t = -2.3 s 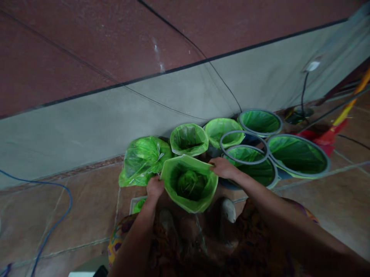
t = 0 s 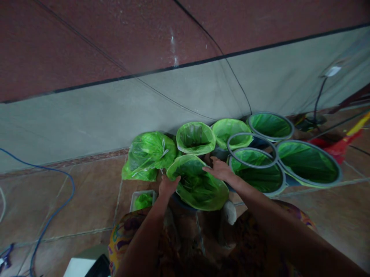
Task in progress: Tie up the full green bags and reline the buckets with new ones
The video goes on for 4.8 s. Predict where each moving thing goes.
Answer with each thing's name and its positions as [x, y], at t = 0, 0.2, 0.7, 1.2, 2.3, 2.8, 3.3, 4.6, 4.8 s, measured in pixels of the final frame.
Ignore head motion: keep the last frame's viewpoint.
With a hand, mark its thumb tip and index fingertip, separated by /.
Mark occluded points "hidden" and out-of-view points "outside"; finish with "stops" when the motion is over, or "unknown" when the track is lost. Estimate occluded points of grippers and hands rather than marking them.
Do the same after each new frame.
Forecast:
filled green drawstring bag: [197, 183] [196, 183] [198, 181] [198, 184] [196, 179] [193, 173] [192, 179] [197, 181] [195, 182]
left hand: [176, 177]/[166, 177] [171, 179]/[171, 178] [164, 176]/[166, 174] [178, 170]/[173, 159] unknown
right hand: [204, 168]/[212, 159] [205, 167]/[206, 166] [217, 163]/[216, 166] [201, 163]/[204, 156] [214, 166]/[218, 165] [215, 153]/[214, 156] [190, 146]/[192, 150] [189, 138]/[187, 139] [196, 135]/[192, 137]

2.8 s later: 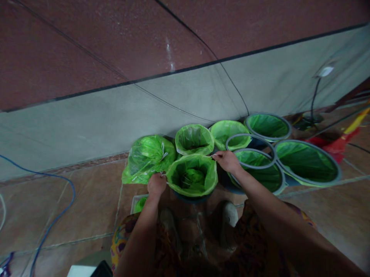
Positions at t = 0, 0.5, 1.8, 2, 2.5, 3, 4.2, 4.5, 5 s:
filled green drawstring bag: [192, 176] [190, 182] [196, 184] [195, 185] [193, 185] [194, 185] [193, 182] stops
left hand: [164, 176]/[166, 182] [178, 153]/[179, 155] [202, 175]/[200, 179] [199, 169]/[201, 175] [191, 169]/[195, 168] [191, 168]/[193, 169] [187, 164]/[189, 168] [185, 164]/[185, 170] [192, 169]/[189, 168]
right hand: [213, 155]/[212, 158] [188, 150]/[190, 154] [187, 142]/[185, 143] [193, 138]/[190, 140] [197, 170]/[198, 176] [193, 171]/[190, 173] [198, 162]/[194, 160] [200, 156]/[197, 155] [196, 150]/[193, 152]

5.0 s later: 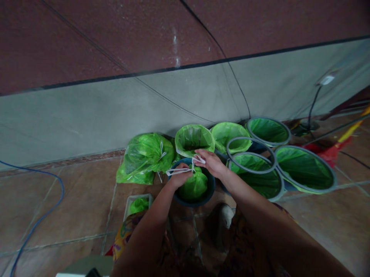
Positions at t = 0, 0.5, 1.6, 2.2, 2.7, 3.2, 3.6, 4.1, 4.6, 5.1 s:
left hand: [193, 172]/[190, 170] [194, 176]/[195, 172] [176, 164]/[178, 169] [194, 170]/[193, 174] [191, 167]/[190, 174] [189, 173]/[191, 172] [187, 172]/[190, 174] [186, 172]/[189, 173] [187, 171]/[189, 173] [184, 169]/[187, 167]
right hand: [199, 152]/[195, 153] [202, 171]/[201, 174] [195, 164]/[196, 168] [188, 159]/[189, 170] [193, 168]/[192, 168] [193, 168]/[194, 173] [190, 173]/[186, 174] [190, 173]/[186, 173] [196, 162]/[195, 166] [199, 151]/[200, 150]

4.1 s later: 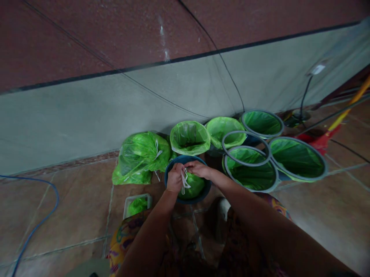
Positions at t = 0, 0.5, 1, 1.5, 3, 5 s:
right hand: [187, 171]/[182, 171] [191, 160]/[191, 164] [193, 148]/[195, 148] [202, 161]/[199, 155] [190, 170]/[190, 172] [188, 167]/[188, 171]

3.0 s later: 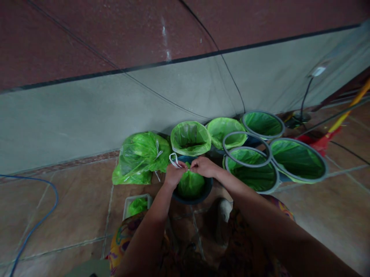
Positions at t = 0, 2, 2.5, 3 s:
filled green drawstring bag: [191, 184] [193, 184] [191, 186] [183, 188]
right hand: [191, 170]/[191, 172] [189, 167]/[188, 172] [190, 183]/[186, 175] [176, 160]/[176, 163]

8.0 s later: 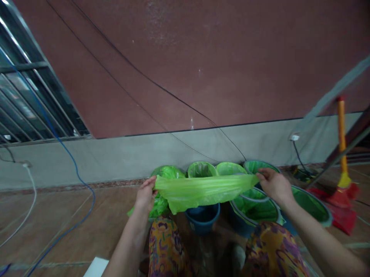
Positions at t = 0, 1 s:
empty green bin liner: [202, 191] [212, 194]
left hand: [158, 180]/[156, 179] [177, 201]/[174, 207]
right hand: [251, 172]/[252, 172] [243, 140]/[246, 148]

